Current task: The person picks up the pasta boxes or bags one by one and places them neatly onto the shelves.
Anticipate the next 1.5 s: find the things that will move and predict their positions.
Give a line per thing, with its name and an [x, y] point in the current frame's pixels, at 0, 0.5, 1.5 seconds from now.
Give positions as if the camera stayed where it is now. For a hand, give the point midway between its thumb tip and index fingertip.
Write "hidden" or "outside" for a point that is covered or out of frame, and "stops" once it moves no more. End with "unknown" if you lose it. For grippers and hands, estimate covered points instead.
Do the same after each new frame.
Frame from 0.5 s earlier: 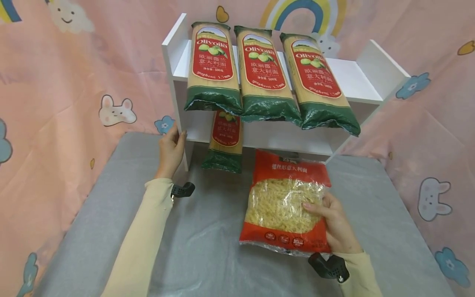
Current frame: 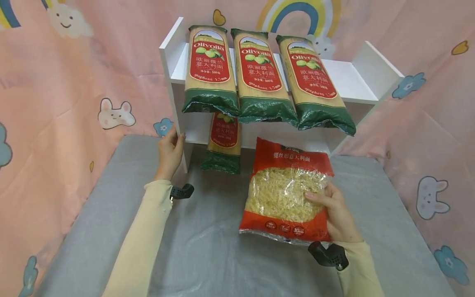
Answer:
red bag of fusilli pasta: [286, 192] [279, 163] hidden
right hand: [310, 183] [302, 153] unknown

